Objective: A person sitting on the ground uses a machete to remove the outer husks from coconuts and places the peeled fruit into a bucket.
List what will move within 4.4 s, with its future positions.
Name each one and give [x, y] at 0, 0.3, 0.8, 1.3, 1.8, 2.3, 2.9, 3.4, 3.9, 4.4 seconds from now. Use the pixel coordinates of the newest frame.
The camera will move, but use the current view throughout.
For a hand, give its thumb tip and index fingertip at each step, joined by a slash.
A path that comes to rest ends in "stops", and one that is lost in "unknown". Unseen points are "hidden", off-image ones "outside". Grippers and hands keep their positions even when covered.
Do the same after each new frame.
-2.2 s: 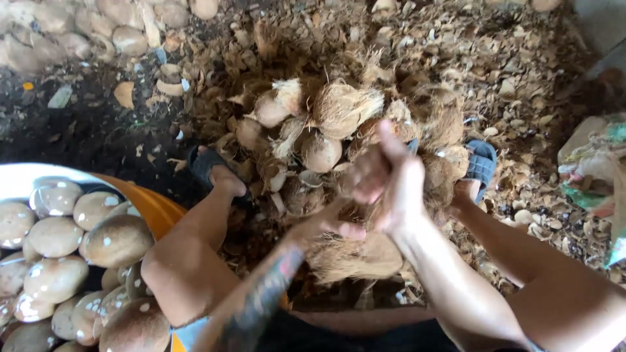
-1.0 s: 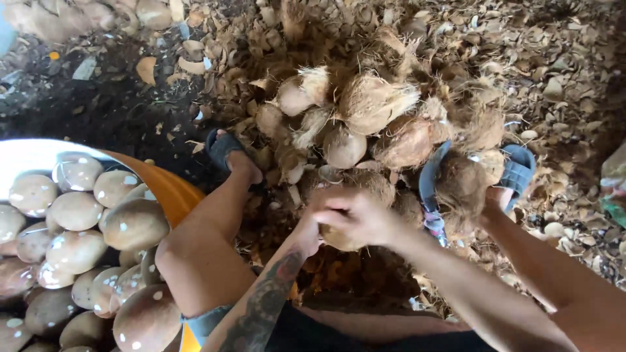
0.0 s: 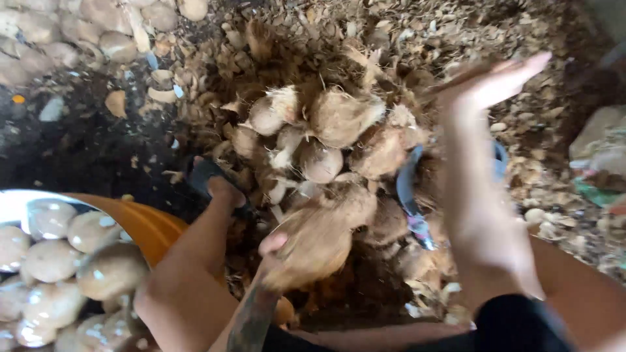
coconut being husked and shelled: [311, 244] [301, 212] [320, 240] [310, 234] [317, 230] [329, 240] [338, 259] [335, 260] [347, 272] [343, 283]
left hand: [293, 228]/[320, 203] [278, 200]/[302, 192] [305, 208]/[329, 218] [325, 256]/[282, 221] [309, 228]/[306, 208] [307, 226]/[324, 219] [333, 242]/[333, 231] [333, 247]/[338, 227] [349, 276]/[335, 225] [336, 300]/[340, 228]
right hand: [545, 60]/[523, 61] [450, 63]/[426, 63] [301, 229]/[310, 239] [529, 109]/[532, 105] [396, 129]/[398, 123] [359, 216]/[357, 217] [375, 222]/[381, 226] [378, 229]/[382, 232] [366, 234]/[356, 243] [383, 233]/[373, 228]

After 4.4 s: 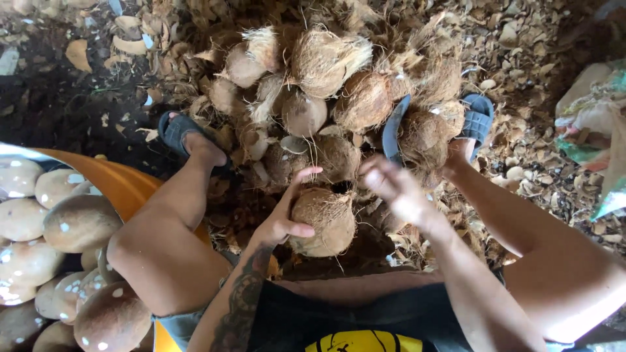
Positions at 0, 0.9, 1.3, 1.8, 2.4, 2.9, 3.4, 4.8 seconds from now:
coconut being husked and shelled: [323, 222] [322, 217] [312, 205] [291, 189] [294, 188] [298, 203] [304, 201] [296, 197]
curved machete: [391, 142] [391, 142] [391, 142] [393, 145] [388, 183] [343, 250] [338, 238] [363, 248]
left hand: [315, 237]/[320, 170] [323, 241]/[315, 162] [297, 173]/[317, 170] [265, 164]/[291, 161] [274, 169]/[290, 169] [288, 181]/[294, 177] [297, 182]/[298, 182] [263, 180]/[294, 173]
right hand: [364, 173]/[354, 170] [375, 161]/[368, 169] [323, 193]/[324, 188] [383, 186]/[404, 168] [371, 206]/[371, 203] [348, 273]/[346, 280] [353, 275]/[348, 271] [363, 283]/[362, 287]

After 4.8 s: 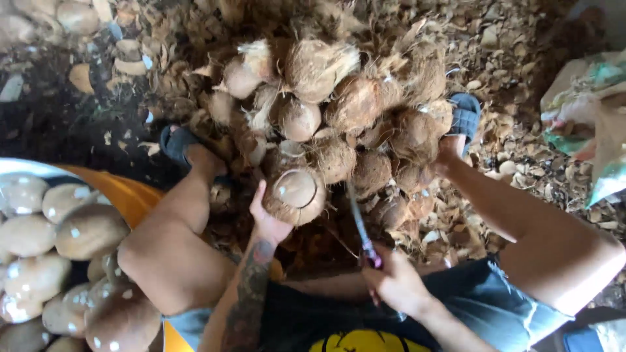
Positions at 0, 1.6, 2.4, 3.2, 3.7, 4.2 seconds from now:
coconut being husked and shelled: [295, 195] [303, 205] [300, 194] [302, 199] stops
curved machete: [361, 230] [344, 235] [365, 215] [479, 267] [388, 230] [369, 217]
left hand: [263, 179]/[292, 172] [288, 181]/[310, 185] [273, 182]/[296, 176] [289, 184]/[296, 184] [289, 181]/[301, 183] [282, 180]/[307, 182]
right hand: [364, 270]/[363, 274] [360, 278]/[359, 271] [371, 270]/[371, 274] [387, 275]/[394, 286] [372, 268]/[376, 275] [369, 264]/[370, 268]

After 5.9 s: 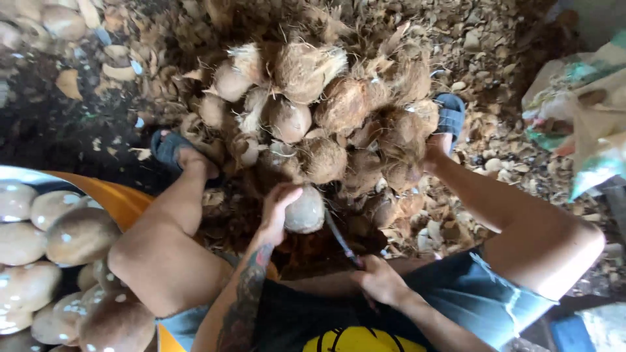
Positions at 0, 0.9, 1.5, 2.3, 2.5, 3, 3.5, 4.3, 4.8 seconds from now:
coconut being husked and shelled: [302, 209] [298, 209] [298, 208] [293, 204] [290, 208] [301, 215] [303, 207] [297, 205] [294, 200]
curved machete: [341, 240] [423, 220] [417, 205] [351, 235] [350, 223] [339, 237] [412, 237] [410, 211] [333, 212]
left hand: [295, 188]/[296, 184] [289, 189]/[296, 191] [284, 191]/[295, 190] [283, 184]/[295, 190] [269, 188]/[287, 183] [300, 197]/[297, 190] [289, 196]/[288, 191] [272, 186]/[291, 186] [279, 177]/[292, 182]
right hand: [352, 273]/[357, 267] [379, 271]/[381, 276] [377, 279]/[377, 283] [392, 287]/[387, 284] [363, 271]/[363, 273] [355, 282]/[357, 284] [358, 273]/[362, 281] [368, 248]/[372, 248] [337, 244]/[343, 236]

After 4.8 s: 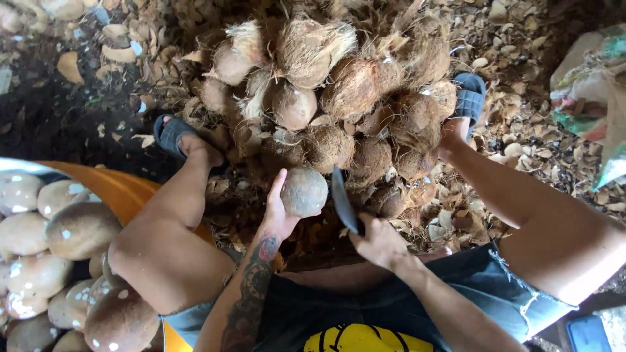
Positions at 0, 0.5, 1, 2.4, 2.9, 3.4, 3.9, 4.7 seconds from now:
coconut being husked and shelled: [303, 193] [301, 189] [296, 188] [316, 193] [326, 199] [223, 183] [8, 203] [53, 195]
curved machete: [344, 205] [373, 143] [382, 153] [372, 160] stops
large oval shelled coconut: [83, 230] [83, 230] [83, 230] [83, 230] [83, 230] [83, 230] [76, 231] [46, 272]
left hand: [287, 168]/[300, 173] [275, 169]/[290, 170] [277, 167]/[291, 174] [298, 169]/[315, 168] [326, 182]/[331, 175] [167, 164]/[196, 150] [49, 258]/outside [30, 262]/[21, 279]
right hand: [348, 238]/[354, 230] [362, 171]/[379, 157] [369, 175]/[382, 169] [323, 176]/[311, 168] [337, 165]/[321, 176] [214, 182]/[232, 141] [24, 232]/outside [83, 204]/[40, 198]

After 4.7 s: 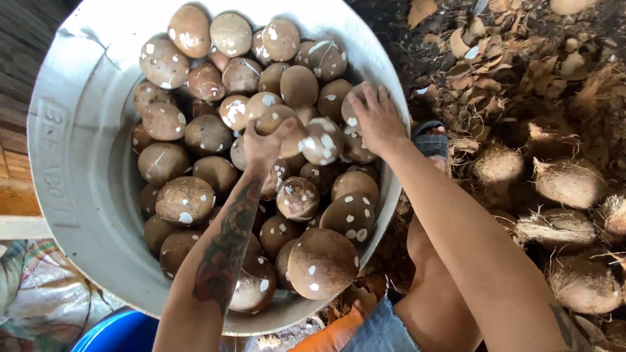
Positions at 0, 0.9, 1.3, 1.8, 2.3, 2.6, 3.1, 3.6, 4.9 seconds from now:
large round shelled coconut: [323, 262] [299, 239] [236, 200] [221, 197] [221, 197] [221, 197] [221, 197] hidden hidden
white-spotted shelled coconut: [348, 218] [342, 211] [334, 159] [340, 157] [337, 152] stops
left hand: [298, 125]/[269, 117] [320, 266]/[311, 218] [255, 199]/[222, 179] [323, 171]/[307, 150] [581, 309]/[563, 278] [496, 339]/[486, 313] outside/[455, 328] outside outside
right hand: [360, 131]/[353, 98] [360, 240]/[330, 199] [338, 179]/[318, 151] [364, 161]/[360, 131] outside outside outside outside outside

